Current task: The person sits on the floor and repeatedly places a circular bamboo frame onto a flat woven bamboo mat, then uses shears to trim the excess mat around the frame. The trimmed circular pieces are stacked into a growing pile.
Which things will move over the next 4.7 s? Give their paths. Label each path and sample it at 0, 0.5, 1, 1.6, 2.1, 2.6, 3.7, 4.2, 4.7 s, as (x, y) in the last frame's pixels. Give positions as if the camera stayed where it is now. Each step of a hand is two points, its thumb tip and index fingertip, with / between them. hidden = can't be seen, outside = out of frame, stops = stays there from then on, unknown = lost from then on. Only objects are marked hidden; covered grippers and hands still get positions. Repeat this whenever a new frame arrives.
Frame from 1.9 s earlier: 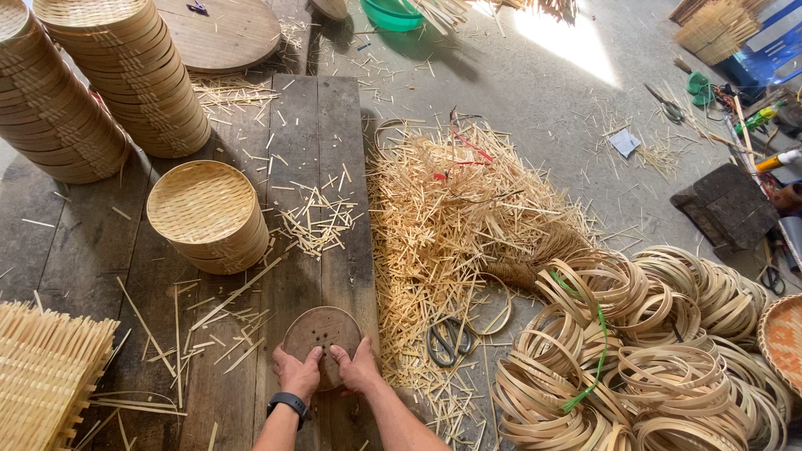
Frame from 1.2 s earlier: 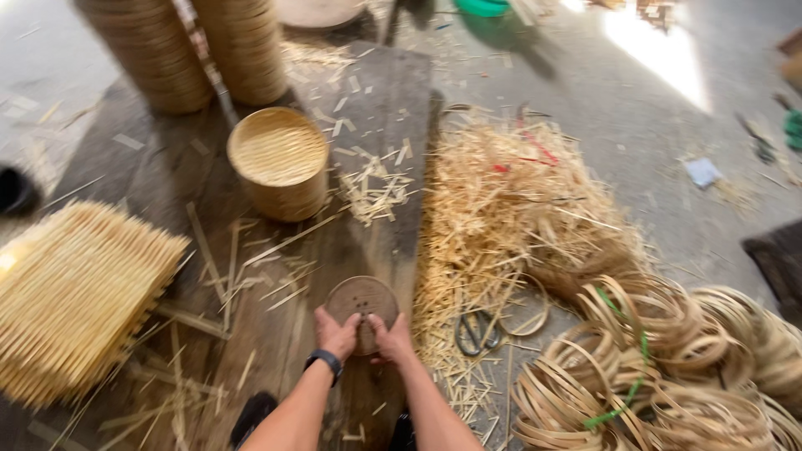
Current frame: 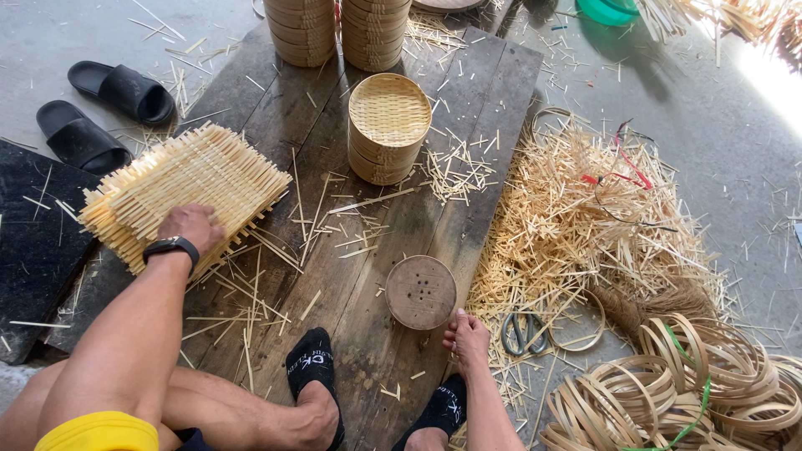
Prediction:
stack of woven bamboo mats: (184, 203) (196, 206) (206, 207) (267, 202) (256, 193) (243, 196) stops
woven bamboo mat: (197, 194) (206, 199) (216, 205) (270, 204) (258, 189) (253, 171) (409, 297) (419, 301) (418, 298)
left hand: (221, 227)/(211, 211) (174, 205)/(104, 238) (170, 210)/(160, 212) (225, 190)/(211, 187) (212, 182)/(143, 187) (261, 228)/(255, 196) (375, 288)/(361, 276) (382, 297)/(366, 281) (371, 265)/(342, 242)
right hand: (460, 311)/(455, 319) (493, 294)/(491, 297) (302, 180)/(327, 167) (320, 179)/(349, 188) (333, 190)/(349, 182) (472, 284)/(461, 284) (443, 318)/(451, 310) (528, 324)/(528, 327) (565, 341)/(563, 345)

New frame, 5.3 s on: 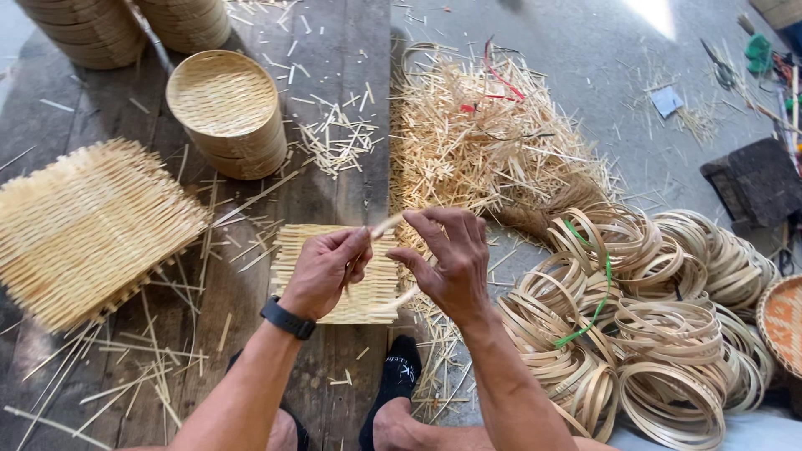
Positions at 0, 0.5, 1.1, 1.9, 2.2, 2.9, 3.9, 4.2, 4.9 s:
thin bamboo ring: (382, 263) (352, 350) (333, 250) (337, 307) (332, 281) (334, 283) (337, 289) (331, 284) (337, 282)
left hand: (363, 229)/(378, 238) (329, 232)/(328, 285) (268, 230)/(288, 237) (315, 243)/(310, 264) (293, 266)/(290, 256) (295, 276)/(292, 270) (297, 279)/(293, 272) (309, 247)/(307, 240) (335, 248)/(337, 248)
right hand: (398, 258)/(415, 224) (338, 288)/(335, 273) (403, 240)/(378, 248) (384, 256)/(370, 276) (377, 272)/(379, 268) (373, 280)/(376, 274) (375, 283)/(379, 279) (329, 323)/(332, 262) (340, 266)/(348, 239)

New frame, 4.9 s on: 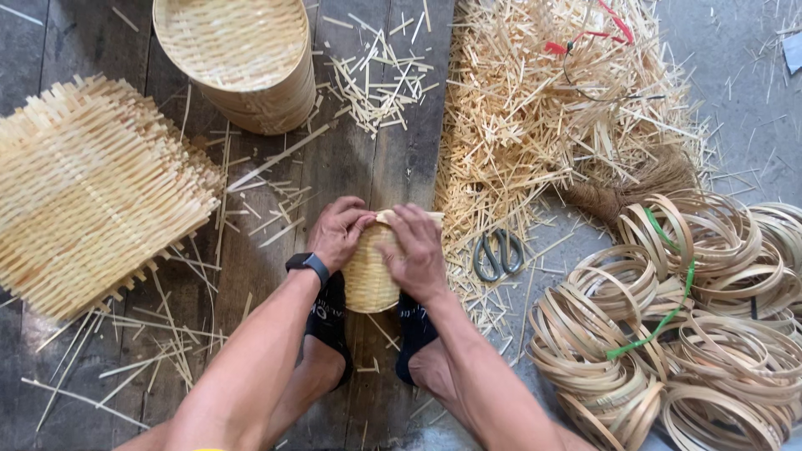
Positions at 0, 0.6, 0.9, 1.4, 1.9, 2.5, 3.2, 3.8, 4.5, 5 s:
round wooden mold with block handle: hidden hidden (404, 238) (374, 258) (374, 253) (369, 258) (372, 256) (397, 241) (402, 249) (394, 246)
woven bamboo mat: (372, 261) (377, 260) (421, 234) (407, 267) (405, 248) (394, 236) (401, 242) (424, 243) (425, 245) (416, 240)
thin bamboo ring: (372, 266) (370, 266) (401, 229) (377, 260) (374, 255) (369, 258) (371, 258) (396, 244) (401, 250) (392, 246)
gray metal shears: (496, 249) (496, 249) (496, 249) (497, 250) (519, 305) (521, 164) (572, 192) (465, 262) (444, 240) (446, 244)
pile of bamboo scraps: (558, 98) (558, 98) (558, 98) (558, 98) (558, 98) (576, 83) (647, 68) stops
left hand: (370, 221)/(371, 218) (365, 206)/(363, 217) (391, 234)/(388, 214) (369, 289)/(358, 249) (393, 276)/(364, 228) (382, 281)/(360, 236) (391, 276)/(359, 230) (401, 269)/(399, 216) (388, 279)/(413, 232) (400, 279)/(410, 231)
right hand: (376, 245)/(387, 215) (402, 208)/(388, 216) (580, 220)/(581, 221) (485, 273)/(508, 256) (523, 325)/(526, 317) (529, 175)/(536, 171) (558, 212)/(557, 213) (462, 277)/(485, 264) (455, 249)/(469, 246) (459, 246)/(471, 249)

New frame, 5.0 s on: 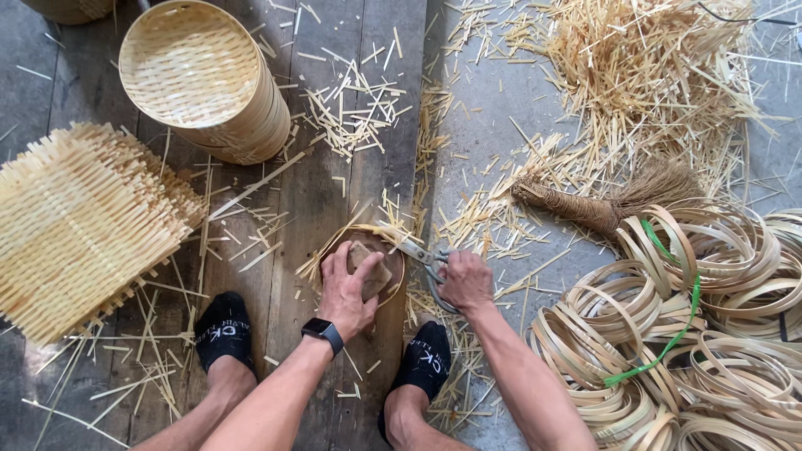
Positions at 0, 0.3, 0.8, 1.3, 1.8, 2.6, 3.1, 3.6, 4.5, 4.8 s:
round wooden mold with block handle: (363, 267) (366, 270) (362, 270) (359, 271) (353, 277) (353, 278) (355, 280) (357, 280) (367, 297) (367, 297)
woven bamboo mat: (362, 267) (363, 269) (359, 269) (357, 270) (353, 276) (353, 278) (355, 280) (357, 280) (366, 298) (366, 298)
thin bamboo ring: (362, 267) (363, 270) (361, 270) (357, 271) (352, 277) (352, 278) (355, 280) (357, 280) (365, 297) (365, 299)
gray metal shears: (427, 261) (421, 255) (417, 253) (413, 256) (413, 266) (421, 267) (423, 268) (430, 262) (468, 245) (468, 245)
left hand: (371, 299)/(379, 252) (359, 303)/(381, 262) (372, 297)/(365, 242) (356, 301)/(364, 243) (340, 298)/(374, 255) (371, 310)/(380, 271) (384, 306)/(353, 245) (371, 318)/(373, 255) (358, 259)/(338, 243) (368, 262)/(356, 252)
right hand: (442, 262)/(456, 265) (432, 264)/(451, 260) (429, 267)/(448, 260) (425, 263)/(439, 258) (421, 267)/(437, 259) (443, 272)/(452, 271) (443, 274)/(453, 272) (447, 268)/(460, 272) (415, 282)/(420, 275) (399, 285)/(403, 281)

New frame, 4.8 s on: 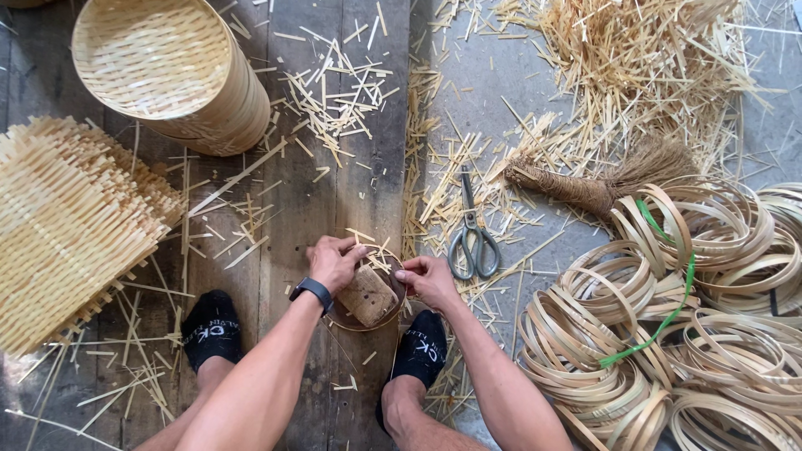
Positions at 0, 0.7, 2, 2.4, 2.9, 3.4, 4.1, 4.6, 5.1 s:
round wooden mold with block handle: (365, 288) (362, 283) (351, 284) (372, 273) (402, 283) (396, 306) (407, 310) stops
woven bamboo mat: (363, 289) (362, 283) (349, 283) (361, 262) (317, 265) (332, 265) (179, 36) (151, 16) (159, 16)
thin bamboo ring: (363, 289) (362, 283) (350, 282) (361, 262) (317, 264) (332, 265) (179, 36) (151, 16) (159, 16)
left hand: (365, 250)/(353, 240) (321, 262)/(315, 257) (324, 290)/(326, 280) (339, 266)/(342, 247) (279, 232)/(287, 238) (385, 279)/(353, 247) (186, 108)/(206, 103) (149, 93)/(180, 82) (156, 94)/(185, 81)
right hand: (398, 273)/(402, 269) (398, 288)/(399, 283) (398, 280)/(407, 270) (370, 279)/(390, 264) (430, 284)/(407, 271) (425, 304)/(400, 297) (442, 303)/(417, 295) stops

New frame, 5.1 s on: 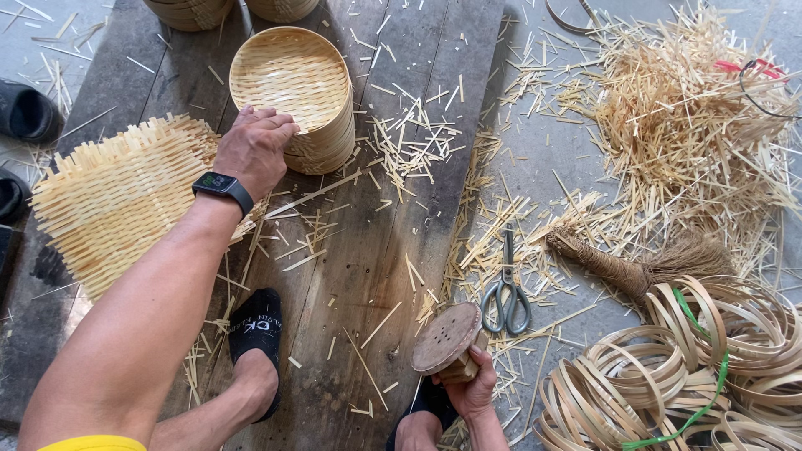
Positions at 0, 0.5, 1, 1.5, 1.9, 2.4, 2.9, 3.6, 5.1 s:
round wooden mold with block handle: (449, 341) (403, 314) (386, 286) (388, 281) (385, 288) hidden hidden hidden hidden
woven bamboo mat: (132, 200) (132, 200) (132, 200) (145, 196) (296, 248) (405, 287) (404, 285) (412, 279) (412, 279)
left hand: (275, 134)/(297, 127) (389, 288)/(392, 286) (294, 235)/(280, 193) (166, 255)/(165, 218) (313, 259)/(316, 264) (376, 299)/(361, 263) (358, 282)/(343, 266) (333, 253)/(307, 233) (484, 279)/(468, 266)
right hand: (477, 346)/(451, 338) (435, 315)/(407, 298) (431, 300)/(422, 301) (434, 312)/(423, 313) (456, 303)/(438, 299) (438, 305)/(444, 291) (441, 299)/(446, 288) (648, 377)/(670, 374) (478, 297)/(480, 282)

